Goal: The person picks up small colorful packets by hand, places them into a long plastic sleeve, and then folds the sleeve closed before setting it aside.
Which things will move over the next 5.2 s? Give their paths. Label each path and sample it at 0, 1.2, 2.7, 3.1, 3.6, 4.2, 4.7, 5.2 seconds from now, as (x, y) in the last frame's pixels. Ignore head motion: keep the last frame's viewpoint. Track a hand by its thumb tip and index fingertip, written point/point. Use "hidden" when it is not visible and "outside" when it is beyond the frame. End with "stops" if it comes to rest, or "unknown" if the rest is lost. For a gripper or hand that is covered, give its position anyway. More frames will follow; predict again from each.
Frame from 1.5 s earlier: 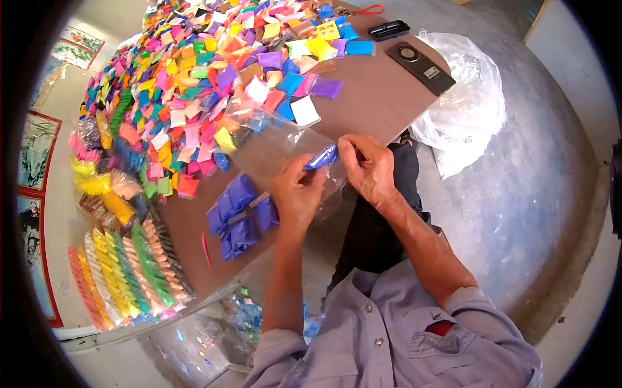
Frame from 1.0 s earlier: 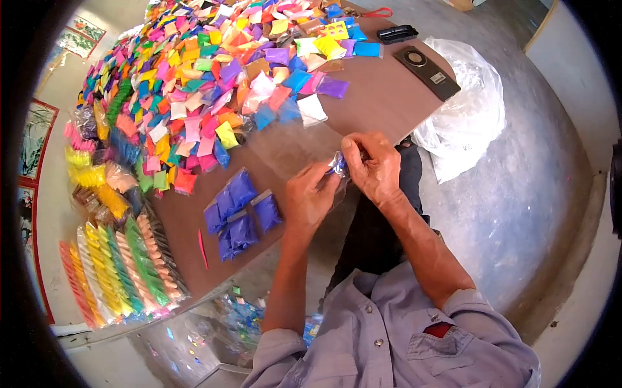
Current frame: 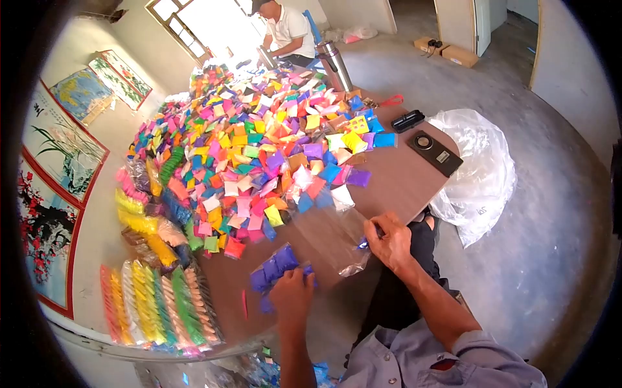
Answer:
blue packet: (308, 275) (324, 244) (356, 235) (355, 235) (355, 235) (352, 230) (358, 233) (357, 235)
blue packet: (269, 300) (269, 300) (269, 300) (272, 295) (274, 289) (336, 225) (351, 225) (356, 226)
left hand: (312, 275)/(301, 274) (323, 244)/(316, 242) (306, 261)/(302, 254) (277, 296)/(272, 294) (287, 296)/(268, 276) (328, 231)/(325, 229) (341, 235)/(339, 228) (342, 237)/(343, 229)
right hand: (369, 223)/(372, 223) (367, 224)/(370, 225) (365, 223)/(368, 219) (365, 224)/(367, 221) (365, 224)/(368, 221) (367, 222)/(369, 219) (368, 219)/(368, 214) (369, 220)/(368, 210)

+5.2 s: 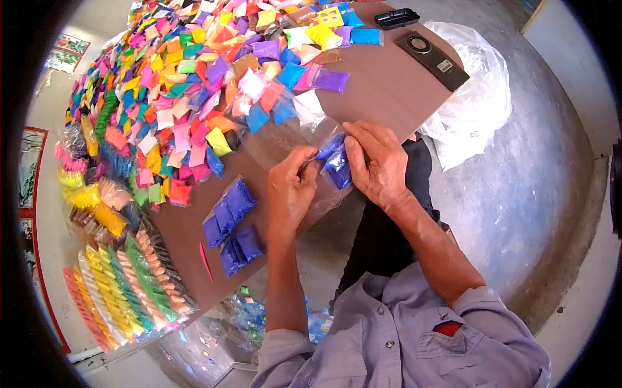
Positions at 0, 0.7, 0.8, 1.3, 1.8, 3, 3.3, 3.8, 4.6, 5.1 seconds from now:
blue packet: (239, 197) (239, 197) (239, 197) (237, 195) (259, 175) (327, 137) stops
blue packet: hidden hidden hidden hidden hidden (243, 198) (243, 198) (238, 196) (276, 145) (293, 140)
left hand: (313, 163)/(314, 152) (323, 166)/(325, 147) (323, 167)/(322, 147) (236, 191)/(225, 185) (260, 174)/(247, 166) (314, 153)/(313, 137) (314, 151)/(313, 139) (238, 188)/(232, 176) (269, 144)/(261, 141) (290, 149)/(285, 142)

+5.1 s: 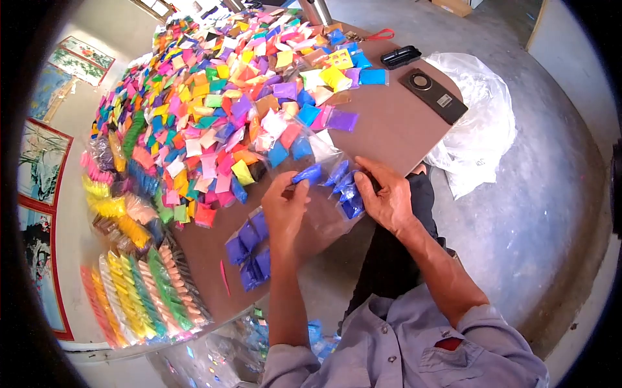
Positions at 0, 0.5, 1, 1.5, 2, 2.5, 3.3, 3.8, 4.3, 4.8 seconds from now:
blue packet: (308, 175) (326, 168) (331, 167) (331, 170) (329, 171) (326, 171) (327, 167) (324, 169) (325, 169) (328, 172)
blue packet: (249, 236) (249, 236) (249, 236) (249, 236) (248, 233) (247, 229) (308, 159) (311, 166) (320, 162) (324, 163)
left hand: (306, 182)/(302, 176) (318, 179)/(313, 168) (319, 181)/(322, 169) (319, 179)/(321, 166) (268, 200)/(264, 191) (251, 228)/(241, 217) (299, 164)/(294, 161) (301, 172)/(296, 169) (309, 174)/(308, 166) (311, 178)/(315, 162)
right hand: (359, 175)/(361, 161) (352, 170)/(351, 156) (351, 173)/(348, 155) (351, 175)/(348, 157) (353, 175)/(349, 160) (350, 172)/(347, 157) (352, 172)/(348, 158) (349, 173)/(347, 158) (343, 178)/(340, 152) (344, 181)/(340, 157)

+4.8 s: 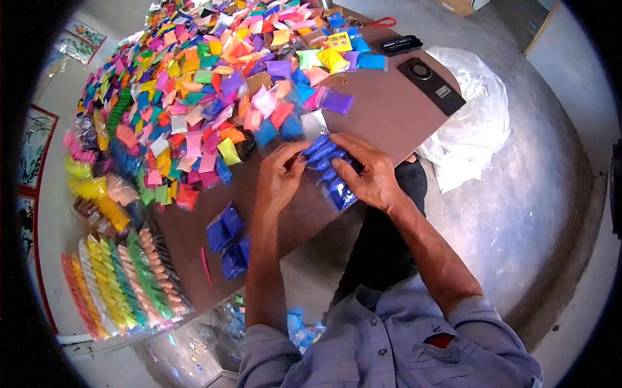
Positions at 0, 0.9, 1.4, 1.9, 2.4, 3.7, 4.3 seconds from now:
blue packet: (218, 236) (216, 234) (233, 187) (295, 136) (305, 133) stops
blue packet: (232, 263) (232, 263) (232, 263) (232, 263) (232, 263) (232, 260) (231, 219)
left hand: (302, 159)/(307, 143) (214, 227)/(206, 226) (238, 190)/(229, 176) (288, 140)/(282, 130) (295, 144)/(294, 135) (223, 250)/(217, 249) (235, 221)/(224, 211)

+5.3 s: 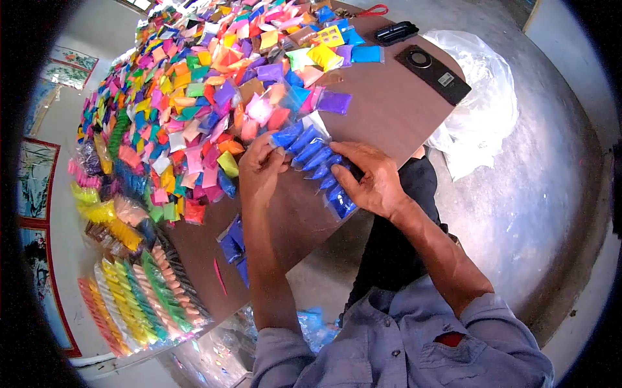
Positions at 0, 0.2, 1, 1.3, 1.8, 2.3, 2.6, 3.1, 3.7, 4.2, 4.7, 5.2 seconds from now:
long clear plastic sleeve: (306, 160) (306, 162) (309, 165) (308, 169) (309, 176) (308, 172) (310, 173) (310, 170) (311, 167) (309, 164) stops
blue packet: (287, 136) (287, 140) (300, 133) (298, 136) (299, 144) (298, 144) (299, 142) (302, 135) stops
blue packet: (248, 274) (248, 274) (248, 274) (248, 274) (248, 274) (242, 275) (231, 258) (261, 156) (290, 122) (294, 122) (302, 120) (299, 121)
left hand: (280, 150)/(280, 140) (278, 154)/(277, 144) (283, 150)/(288, 138) (278, 155)/(278, 141) (220, 253)/(217, 250) (245, 277)/(231, 269) (234, 263)/(222, 249) (258, 158)/(248, 148) (282, 133)/(280, 122) (281, 134)/(281, 121) (289, 127)/(291, 117) (288, 125)/(288, 114)
right hand: (337, 170)/(336, 147) (335, 171)/(333, 145) (322, 158)/(317, 121) (322, 159)/(316, 124) (322, 157)/(316, 126) (324, 155)/(318, 126) stops

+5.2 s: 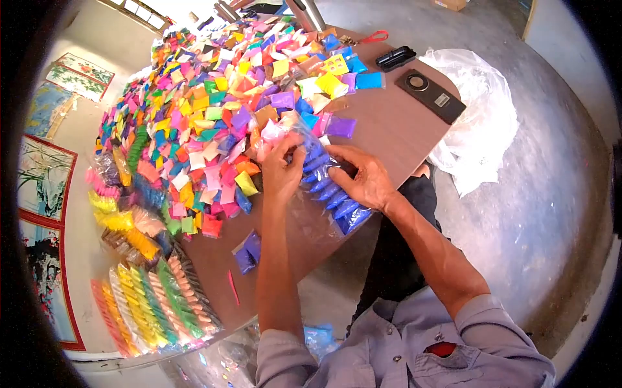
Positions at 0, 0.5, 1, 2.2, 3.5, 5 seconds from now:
blue packet: (276, 269) (276, 269) (276, 269) (272, 155) (302, 140) (299, 141)
blue packet: (244, 259) (244, 259) (244, 259) (244, 259) (244, 259) (278, 145)
left hand: (299, 149)/(299, 138) (301, 150)/(304, 144) (260, 177)/(258, 172) (263, 165)/(257, 156) (289, 161)/(291, 148) (273, 152)/(268, 146)
right hand: (333, 172)/(329, 149) (333, 170)/(331, 147) (333, 169)/(330, 149) (334, 169)/(331, 151) (319, 154)/(315, 128) (321, 151)/(319, 128)

